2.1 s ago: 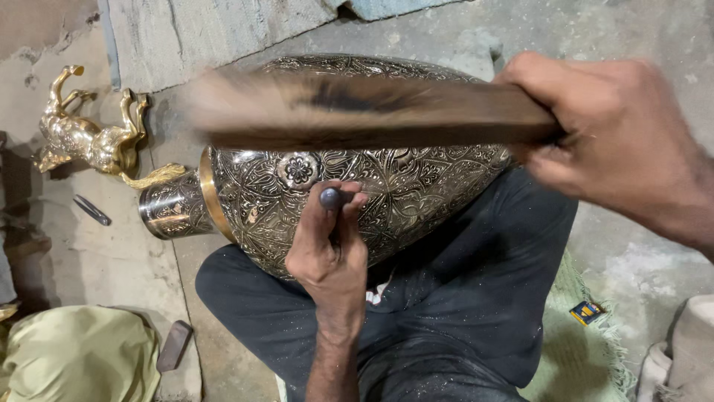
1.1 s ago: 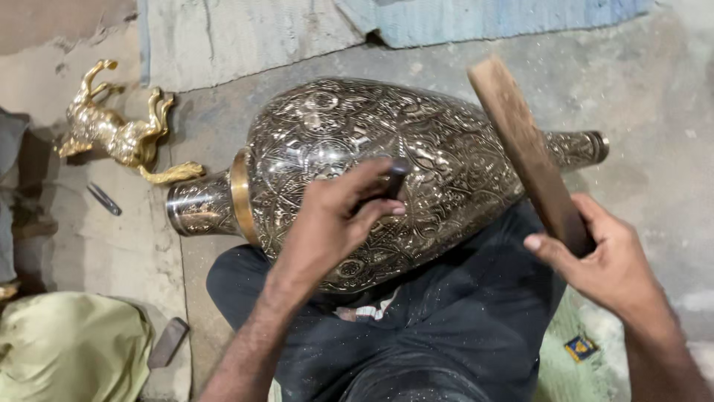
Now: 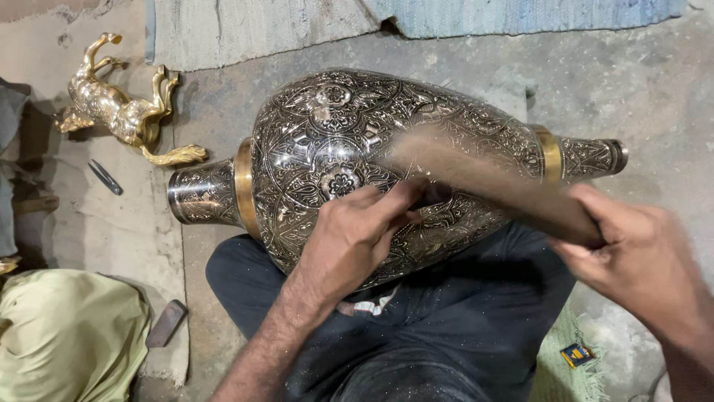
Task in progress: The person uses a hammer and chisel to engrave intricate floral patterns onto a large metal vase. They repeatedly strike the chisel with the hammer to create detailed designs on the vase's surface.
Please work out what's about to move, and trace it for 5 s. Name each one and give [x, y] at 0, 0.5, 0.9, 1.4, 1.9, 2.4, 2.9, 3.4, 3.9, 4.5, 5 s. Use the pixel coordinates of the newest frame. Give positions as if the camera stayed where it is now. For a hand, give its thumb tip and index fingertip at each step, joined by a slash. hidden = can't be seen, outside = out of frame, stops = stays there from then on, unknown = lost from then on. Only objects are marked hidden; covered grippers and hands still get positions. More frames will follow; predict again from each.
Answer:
wooden mallet stick: [500, 188] [612, 160] [514, 172] [497, 189] [503, 202] [579, 205] [617, 199] [546, 230] [528, 198] [537, 205] [526, 223]
dark metal chisel: [431, 195] [430, 198] [435, 197] [434, 203] [438, 211] [447, 211] [449, 216] [449, 221] [447, 214] [444, 216] [442, 221]
left hand: [406, 213]/[422, 184] [401, 215]/[424, 187] [414, 211]/[431, 186] [409, 207]/[435, 193] [410, 208]/[451, 191] [412, 217]/[446, 200] [419, 219]/[450, 204] [414, 221]/[454, 205] [414, 217]/[444, 203] [416, 218]/[444, 204] [413, 218]/[451, 203]
right hand: [543, 237]/[552, 209] [537, 220]/[553, 218] [548, 228]/[555, 199] [559, 228]/[547, 199] [560, 239]/[545, 215] [543, 237]/[555, 236] [538, 236]/[548, 239] [560, 254]/[560, 227] [543, 254]/[548, 221] [534, 241]/[542, 225] [545, 260]/[543, 240]

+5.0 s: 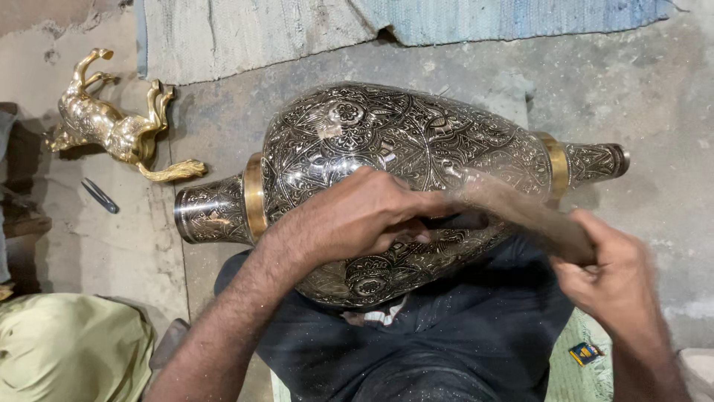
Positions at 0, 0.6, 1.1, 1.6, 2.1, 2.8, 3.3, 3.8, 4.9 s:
wooden mallet stick: [530, 218] [538, 214] [503, 206] [493, 194] [590, 179] [554, 199] [528, 212] [624, 217] [540, 219]
dark metal chisel: [453, 221] [450, 212] [465, 207] [461, 211] [463, 210] [468, 212] [465, 218] [475, 222] [471, 223]
left hand: [424, 220]/[461, 203] [425, 219]/[448, 203] [436, 220]/[456, 201] [429, 224]/[455, 196] [434, 224]/[458, 198] [430, 222]/[466, 204] [440, 228]/[464, 211] [433, 229]/[474, 210] [431, 225]/[474, 213]
right hand: [550, 253]/[547, 233] [565, 248]/[573, 229] [553, 260]/[561, 232] [560, 245]/[562, 214] [557, 230]/[571, 232] [567, 244]/[575, 214] [574, 258]/[576, 223] [564, 245]/[574, 234] [551, 261]/[565, 247]

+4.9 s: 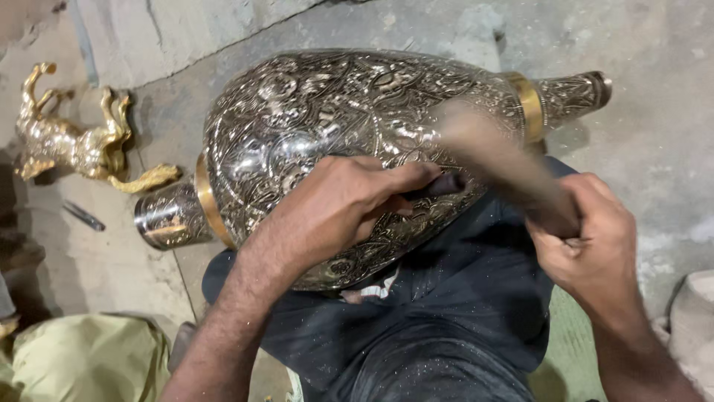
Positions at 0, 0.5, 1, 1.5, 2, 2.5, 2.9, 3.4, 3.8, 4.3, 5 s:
wooden mallet stick: [513, 171] [515, 170] [528, 166] [541, 178] [527, 191] [637, 256] [504, 169] [428, 150] [257, 260] [364, 206] [360, 207]
dark metal chisel: [433, 186] [431, 189] [437, 188] [440, 190] [441, 197] [285, 192] [335, 201] [322, 223] hidden hidden hidden
left hand: [392, 195]/[434, 175] [392, 196]/[430, 175] [396, 192]/[430, 175] [415, 200]/[440, 179] [410, 205]/[440, 185] [307, 200]/[288, 171] [342, 217]/[330, 184] [344, 215]/[324, 199] [340, 238]/[339, 229] [337, 225]/[340, 228] [337, 212]/[341, 227]
right hand: [529, 215]/[542, 197] [531, 216]/[544, 195] [528, 205]/[537, 195] [514, 207]/[531, 196] [555, 209]/[562, 204] [528, 247]/[546, 235] [525, 243]/[536, 211] [543, 188]/[555, 158] [509, 204]/[478, 151] [519, 183]/[497, 145] [522, 185]/[501, 137]

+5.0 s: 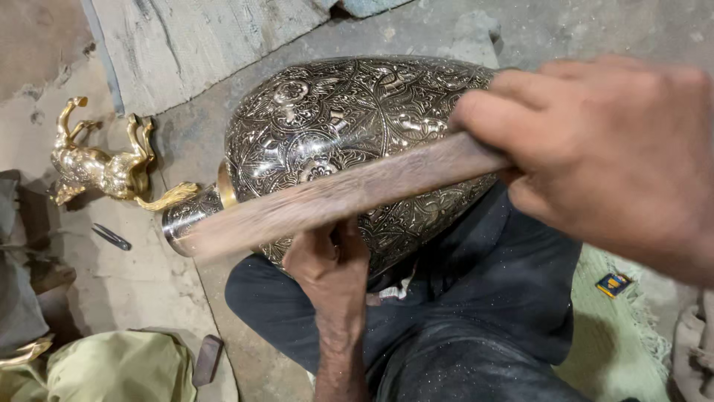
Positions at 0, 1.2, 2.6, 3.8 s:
wooden mallet stick: [357, 192] [344, 109] [474, 134] [343, 205]
dark metal chisel: hidden [353, 188] [265, 210] hidden
left hand: [340, 206]/[345, 220] [339, 213]/[347, 176] [299, 206]/[300, 194] [337, 220]/[341, 220]
right hand: [504, 158]/[478, 114] [500, 171]/[493, 142] [568, 180]/[568, 142] [490, 170]/[489, 161]

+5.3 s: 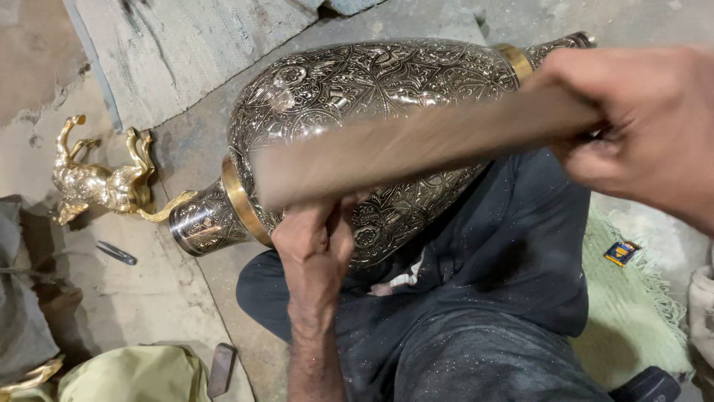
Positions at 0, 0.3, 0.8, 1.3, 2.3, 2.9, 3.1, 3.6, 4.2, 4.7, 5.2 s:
wooden mallet stick: [430, 140] [449, 139] [436, 101] [426, 143] [430, 100] [604, 201] [539, 176] [475, 134] [506, 22] [463, 100] [585, 104]
dark metal chisel: hidden hidden [357, 182] [333, 186] [280, 196] [237, 211] [317, 207] [332, 206] [328, 196] [342, 195] [355, 195]
left hand: [337, 205]/[347, 188] [338, 199]/[349, 170] [343, 199]/[353, 172] [348, 191]/[353, 172] [310, 193]/[293, 183] [264, 230]/[237, 197] [317, 225]/[312, 191] [318, 218]/[322, 194] [333, 213]/[315, 181] [335, 209]/[329, 183] [337, 213]/[342, 182]
right hand: [558, 140]/[523, 98] [577, 132]/[550, 99] [563, 148]/[539, 115] [550, 137]/[524, 109] [548, 128]/[545, 100] [515, 251]/[532, 247] [522, 256]/[531, 236] [543, 208]/[540, 164] [514, 166]/[504, 131] [515, 186]/[511, 151] [497, 183]/[506, 168]

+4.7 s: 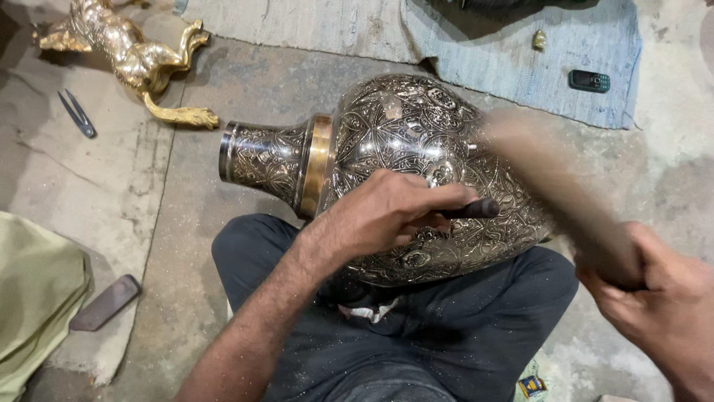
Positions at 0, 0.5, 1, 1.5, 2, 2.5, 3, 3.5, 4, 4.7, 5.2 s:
wooden mallet stick: [567, 201] [670, 248] [534, 228] [652, 245] [635, 270] [641, 297] [560, 270] [663, 342] [553, 299] [666, 380] [581, 352]
dark metal chisel: [469, 210] [473, 215] [468, 220] [479, 225] [486, 232] [489, 238] [492, 244] [493, 255] [486, 260] [494, 272] [493, 280]
left hand: [441, 215]/[476, 196] [433, 219]/[481, 201] [449, 221]/[485, 205] [443, 224]/[488, 214] [452, 225]/[497, 217] [453, 230]/[500, 224] [456, 234]/[511, 226] [458, 244]/[502, 245] [465, 259]/[502, 254] [463, 258]/[503, 264] [467, 260]/[499, 275]
right hand: [569, 273]/[580, 250] [573, 264]/[590, 258] [563, 273]/[583, 263] [566, 280]/[581, 270] [567, 297]/[587, 284] [566, 298]/[591, 294] [550, 301]/[562, 303] [580, 305]/[590, 312] [556, 323]/[567, 331] [563, 325]/[574, 335] [561, 346]/[576, 360]

